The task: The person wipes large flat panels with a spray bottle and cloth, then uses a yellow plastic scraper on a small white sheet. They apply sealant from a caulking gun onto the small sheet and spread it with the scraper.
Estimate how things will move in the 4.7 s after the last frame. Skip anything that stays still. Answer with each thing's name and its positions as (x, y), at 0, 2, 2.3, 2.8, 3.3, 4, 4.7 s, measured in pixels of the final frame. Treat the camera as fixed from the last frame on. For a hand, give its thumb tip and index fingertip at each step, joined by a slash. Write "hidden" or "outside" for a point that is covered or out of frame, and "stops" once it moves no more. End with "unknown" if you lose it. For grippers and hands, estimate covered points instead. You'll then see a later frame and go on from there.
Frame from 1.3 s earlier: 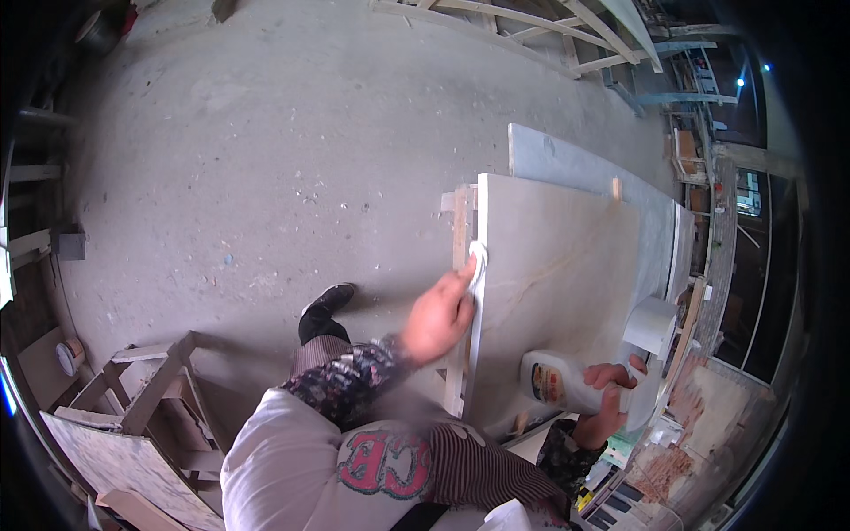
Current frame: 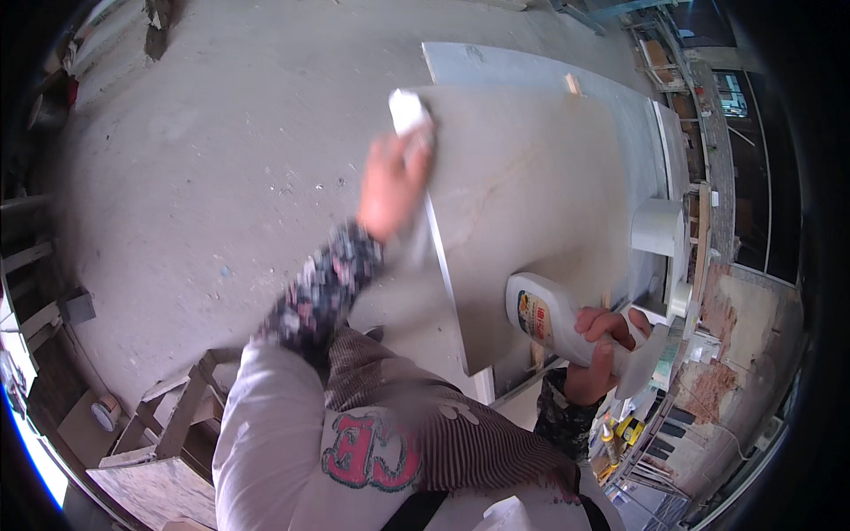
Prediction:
white cloth: (409, 117) (416, 443) (425, 471) (492, 455) (488, 388) (461, 374) (472, 389)
white spray bottle: (568, 323) (523, 497) (529, 502) (546, 502) (548, 500) (547, 502) (563, 468)
left hand: (424, 153)/(427, 127) (422, 453)/(417, 440) (427, 476)/(420, 464) (509, 467)/(526, 453) (520, 396)/(528, 378) (516, 358)/(515, 332) (494, 393)/(502, 375)
right hand: (607, 343)/(638, 306) (514, 500)/(515, 493) (522, 502)/(526, 498) (555, 499)/(568, 489) (559, 495)/(571, 485) (559, 499)/(569, 489) (580, 465)/(594, 454)

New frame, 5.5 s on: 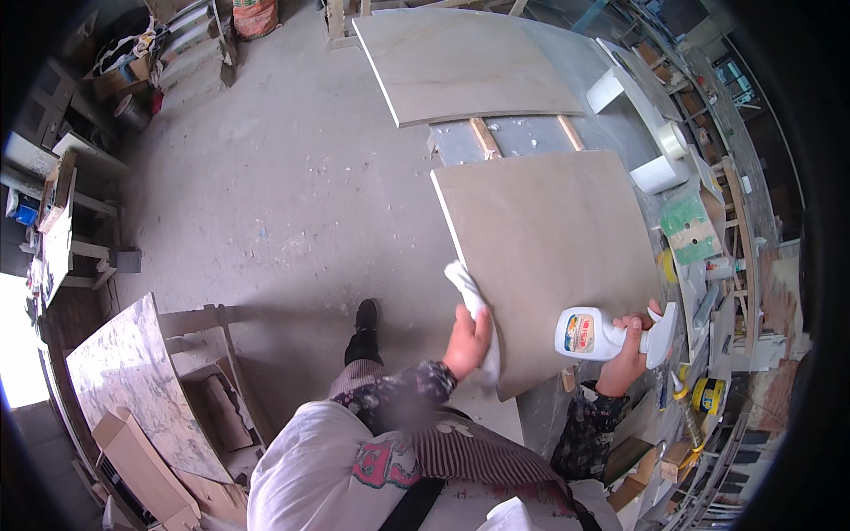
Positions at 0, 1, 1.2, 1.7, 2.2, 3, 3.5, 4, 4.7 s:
white cloth: (475, 308) (445, 205) (475, 317) (437, 283) (448, 251) (460, 207) (460, 220) (447, 224) (477, 279)
left hand: (483, 304)/(473, 308) (448, 174)/(439, 183) (489, 296)/(482, 291) (472, 288)/(445, 250) (473, 247)/(451, 217) (463, 221)/(447, 197) (467, 230)/(454, 204) (468, 232)/(453, 205) (487, 274)/(475, 281)
right hand: (637, 320)/(659, 307) (643, 321)/(655, 307) (642, 319)/(655, 305) (649, 320)/(662, 305) stops

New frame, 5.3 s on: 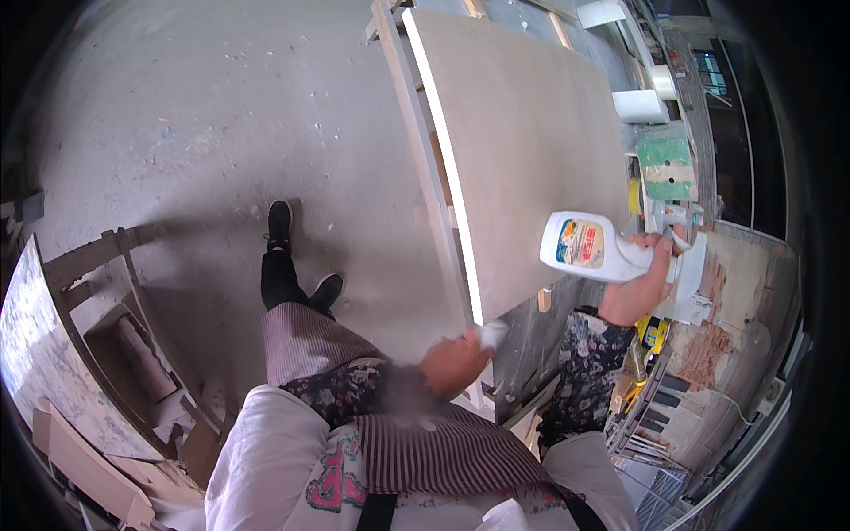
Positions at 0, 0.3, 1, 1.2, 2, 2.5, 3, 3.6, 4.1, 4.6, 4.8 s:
white cloth: (490, 337) (407, 270) (463, 296) (447, 220) (432, 177) (436, 191) (428, 209) (388, 68) (395, 61) (397, 51) (383, 72)
left hand: (489, 353)/(475, 345) (416, 254)/(402, 253) (471, 272)/(473, 266) (445, 181)/(456, 182) (436, 125)/(442, 129) (442, 146)/(449, 151) (453, 173)/(448, 173) (424, 78)/(419, 68) stops
right hand: (663, 240)/(672, 228) (665, 238)/(671, 222) (664, 238)/(674, 221) (662, 240)/(671, 225) (662, 253)/(664, 246) (663, 255)/(671, 240) stops

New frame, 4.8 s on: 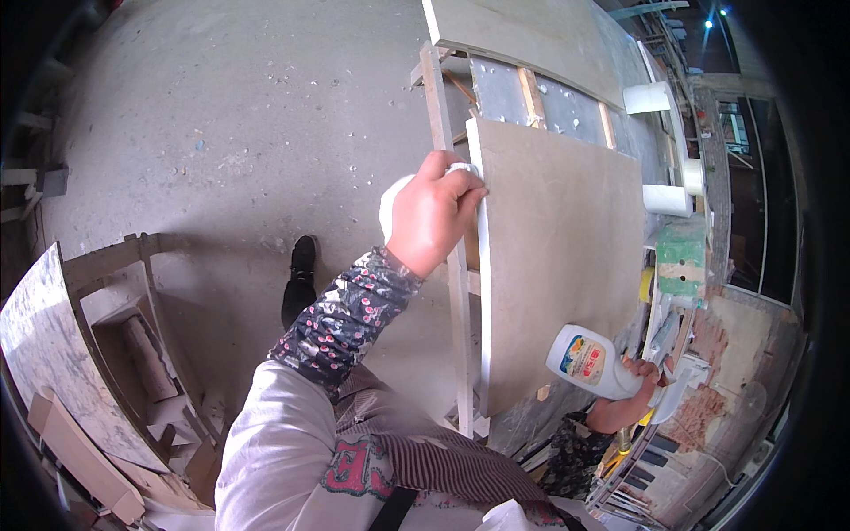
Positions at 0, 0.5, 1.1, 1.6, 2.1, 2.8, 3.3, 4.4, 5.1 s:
white cloth: (438, 179) (456, 182) (420, 303) (416, 219) (419, 208) (473, 268) (457, 109) (444, 260) (463, 412)
white spray bottle: (606, 365) (604, 365) (601, 365) (608, 354) (613, 357) (600, 358) (605, 365) outside outside
left hand: (478, 187)/(475, 180) (475, 186)/(462, 174) (463, 186)/(464, 188) (433, 162)/(429, 171) (432, 155)/(434, 170) (474, 273)/(469, 235) (457, 99)/(444, 83) (463, 259)/(435, 253) (464, 420)/(467, 392)
right hand: (654, 375)/(665, 358) (653, 374)/(664, 357) (620, 359)/(637, 346) (611, 342)/(635, 331) (617, 343)/(640, 333) (621, 350)/(642, 336) (628, 358)/(646, 345) outside/(606, 520) outside

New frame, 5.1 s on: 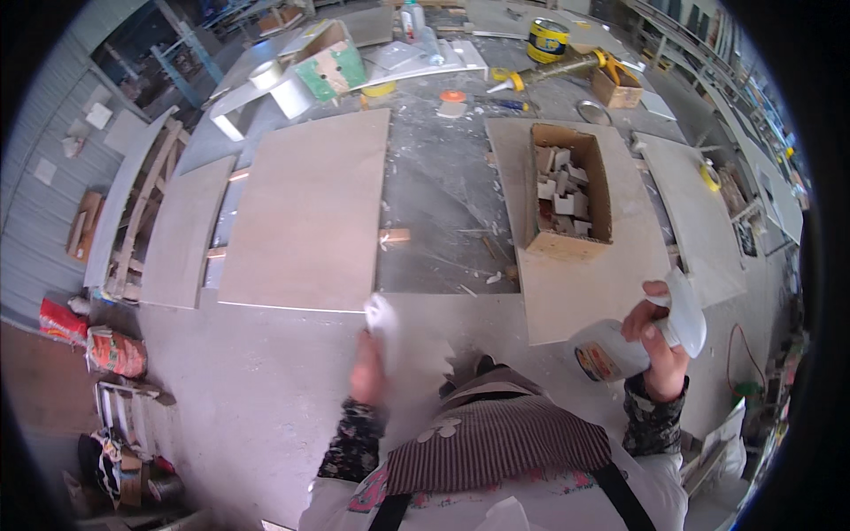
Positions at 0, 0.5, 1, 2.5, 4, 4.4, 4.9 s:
white cloth: (382, 325) (334, 243) (382, 145) (445, 258) (551, 215) (634, 247) (584, 156)
white spray bottle: (635, 340) (645, 319) (563, 291) (649, 415) (725, 293) (730, 280) (729, 279)
left hand: (372, 332)/(373, 317) (366, 256)/(338, 231) (386, 144)/(388, 128) (437, 230)/(434, 232) (545, 190)/(530, 173) (636, 261)/(637, 231) (590, 142)/(578, 126)
right hand: (646, 327)/(649, 286) (667, 303)/(667, 275) (591, 269)/(601, 243) (658, 409)/(669, 384) (733, 286)/(731, 266) (734, 276)/(728, 259) (735, 273)/(731, 259)

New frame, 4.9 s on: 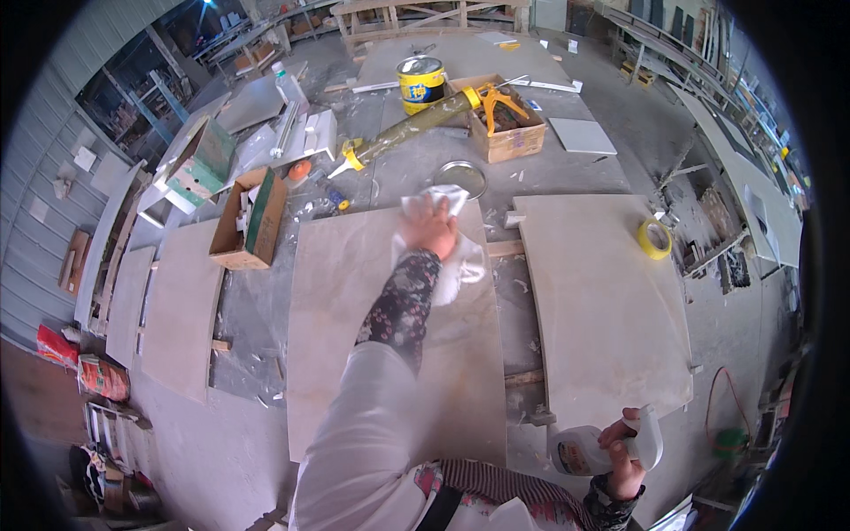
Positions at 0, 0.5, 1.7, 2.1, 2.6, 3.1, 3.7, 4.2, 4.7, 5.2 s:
white cloth: (445, 239) (319, 286) (443, 472) (375, 440) (292, 426) (366, 431) (515, 434) (386, 503) (407, 383) (407, 383)
white spray bottle: (602, 447) (592, 447) (575, 481) (528, 471) (512, 463) (601, 441) (622, 441) (628, 419) (643, 415) (646, 418)
left hand: (452, 221)/(441, 199) (308, 268)/(291, 261) (434, 480)/(434, 475) (394, 438)/(358, 448) (287, 440)/(285, 433) (336, 440)/(349, 430) (509, 441)/(501, 437) (385, 528)/(367, 524) (455, 439)/(450, 433) (460, 444)/(455, 438)
right hand: (614, 443)/(627, 409) (605, 440)/(617, 400) (582, 476)/(568, 445) (526, 472)/(502, 444) (512, 464)/(489, 442) (602, 441)/(581, 427) (617, 442)/(595, 433) (620, 417)/(604, 398) (646, 408)/(636, 381) (650, 414)/(642, 385)

